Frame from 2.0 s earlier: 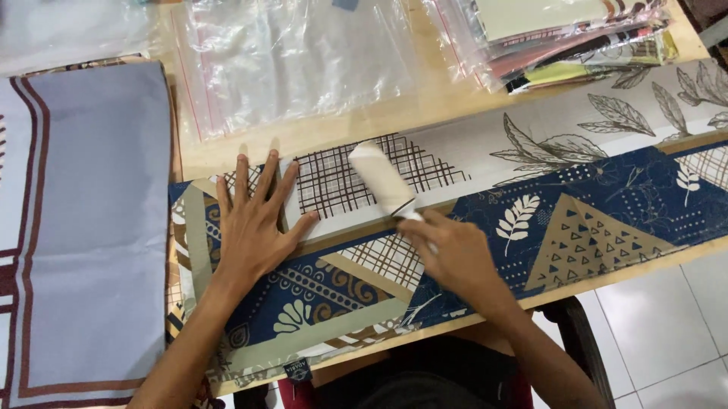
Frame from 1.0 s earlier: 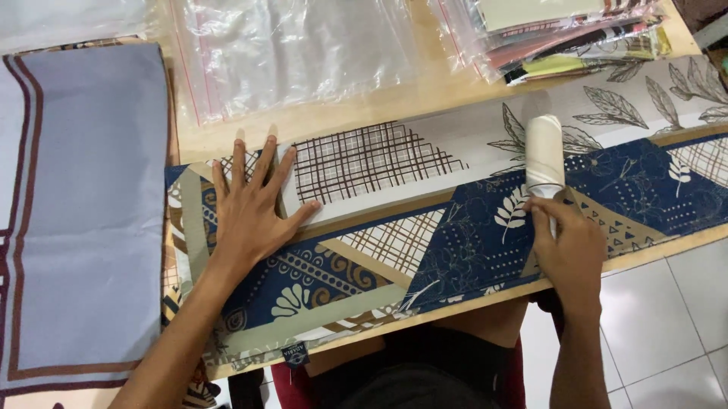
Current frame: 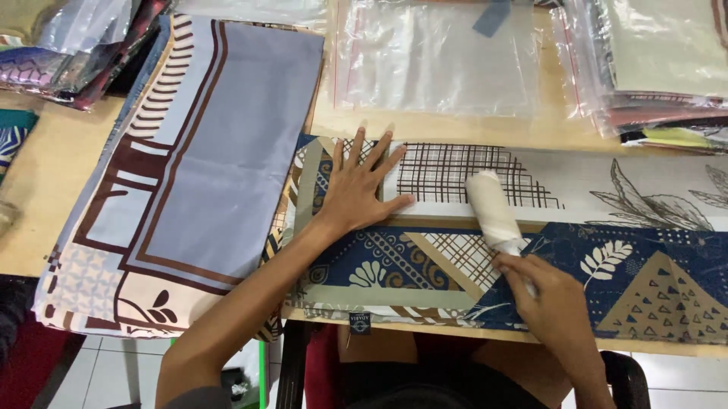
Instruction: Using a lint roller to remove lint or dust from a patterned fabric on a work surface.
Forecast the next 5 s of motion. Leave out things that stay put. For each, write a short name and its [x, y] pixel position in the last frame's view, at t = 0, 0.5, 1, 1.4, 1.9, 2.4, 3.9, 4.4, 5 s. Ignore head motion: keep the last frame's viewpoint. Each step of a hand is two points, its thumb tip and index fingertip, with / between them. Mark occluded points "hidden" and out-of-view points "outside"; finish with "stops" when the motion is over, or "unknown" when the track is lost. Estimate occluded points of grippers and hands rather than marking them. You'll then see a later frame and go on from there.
white lint roller: [497, 220] [613, 173] [476, 179] [474, 190] [474, 181] [518, 173] [627, 183] [595, 200] [571, 268]
left hand: [412, 201]/[406, 143] [409, 194]/[404, 140] [399, 178]/[397, 139] [404, 180]/[401, 137] [403, 181]/[401, 139] [404, 181]/[400, 139] [419, 201]/[424, 159] [417, 213]/[424, 159] [413, 217]/[420, 154]
right hand: [516, 276]/[508, 259] [603, 221]/[619, 212] [512, 198]/[513, 187] [512, 211]/[510, 200] [511, 206]/[510, 194] [552, 200]/[553, 189] [617, 238]/[600, 233] [583, 257]/[572, 250] [571, 336]/[556, 313]

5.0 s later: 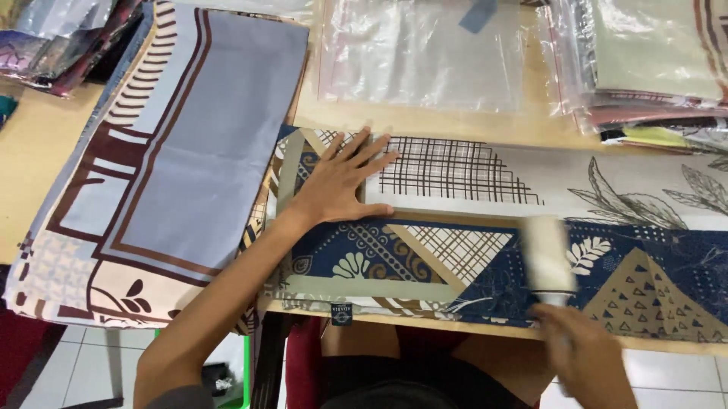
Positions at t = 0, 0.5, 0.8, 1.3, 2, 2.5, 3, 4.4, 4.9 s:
white lint roller: [549, 266] [502, 290] [587, 281] [566, 288] [334, 207] [321, 198] [345, 131] [337, 261] [385, 291]
left hand: [392, 212]/[400, 149] [392, 210]/[400, 148] [392, 210]/[400, 149] [392, 204]/[397, 145] [368, 317]/[372, 263] [352, 309]/[353, 257] [294, 176]/[309, 184] [313, 125]/[333, 133] [350, 261]/[344, 217]
right hand: [548, 333]/[534, 311] [513, 356]/[502, 337] [568, 339]/[556, 329] [555, 346]/[542, 334] [382, 215]/[368, 195] [361, 192]/[351, 178] [376, 154]/[369, 141] [369, 308]/[364, 300] [396, 340]/[377, 352]

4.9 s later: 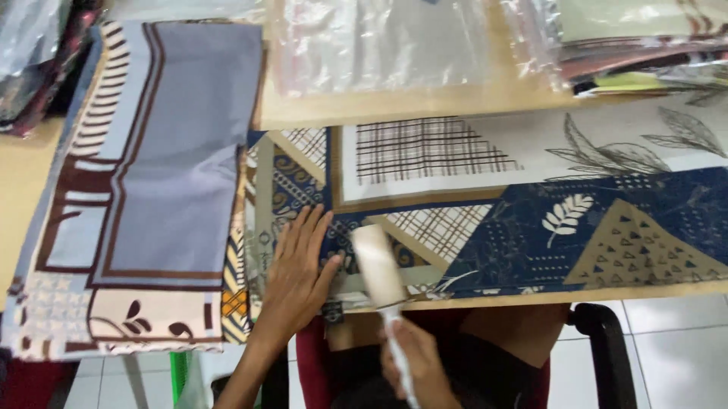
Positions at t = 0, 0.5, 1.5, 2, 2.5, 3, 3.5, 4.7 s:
white lint roller: [381, 277] [549, 279] [455, 225] [621, 224] [435, 172] [510, 139] [590, 131] [558, 139]
left hand: [337, 254]/[326, 211] [353, 264]/[343, 213] [417, 222]/[423, 153] [412, 228]/[420, 156] [397, 202]/[396, 137] [391, 201]/[385, 136] stops
right hand: [399, 323]/[382, 338] [544, 329]/[520, 333] [475, 274]/[489, 260] [598, 279]/[621, 273] [463, 217]/[475, 198] [499, 188]/[512, 174] [568, 179]/[588, 175] [543, 191]/[561, 184]

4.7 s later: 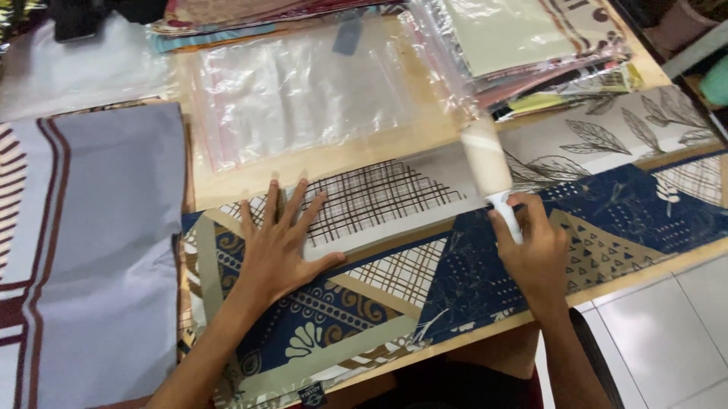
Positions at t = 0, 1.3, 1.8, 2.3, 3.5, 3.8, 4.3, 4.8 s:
white lint roller: [489, 168] [384, 231] [470, 182] [470, 172] [496, 164] [396, 215] [401, 230] [443, 243]
right hand: [488, 217]/[502, 209] [406, 276]/[410, 251] [483, 224]/[492, 213] [483, 212]/[493, 201] [495, 207]/[509, 195] [421, 257]/[423, 235] [426, 271]/[429, 251] [462, 288]/[473, 269]

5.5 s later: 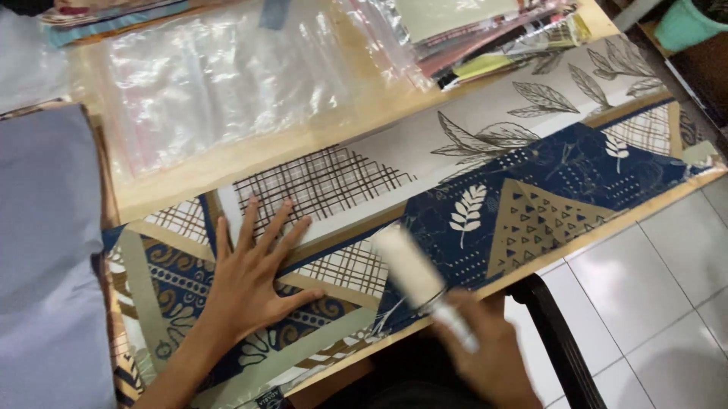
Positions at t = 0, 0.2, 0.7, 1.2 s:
white lint roller: [416, 276] [546, 220] [507, 236] [413, 280]
left hand: [324, 298]/[310, 218] [323, 298]/[309, 218] [323, 299]/[310, 220] [318, 341]/[300, 276]
right hand: [440, 326]/[445, 300] [534, 270]/[548, 258] [509, 292]/[520, 273] [440, 324]/[454, 297]

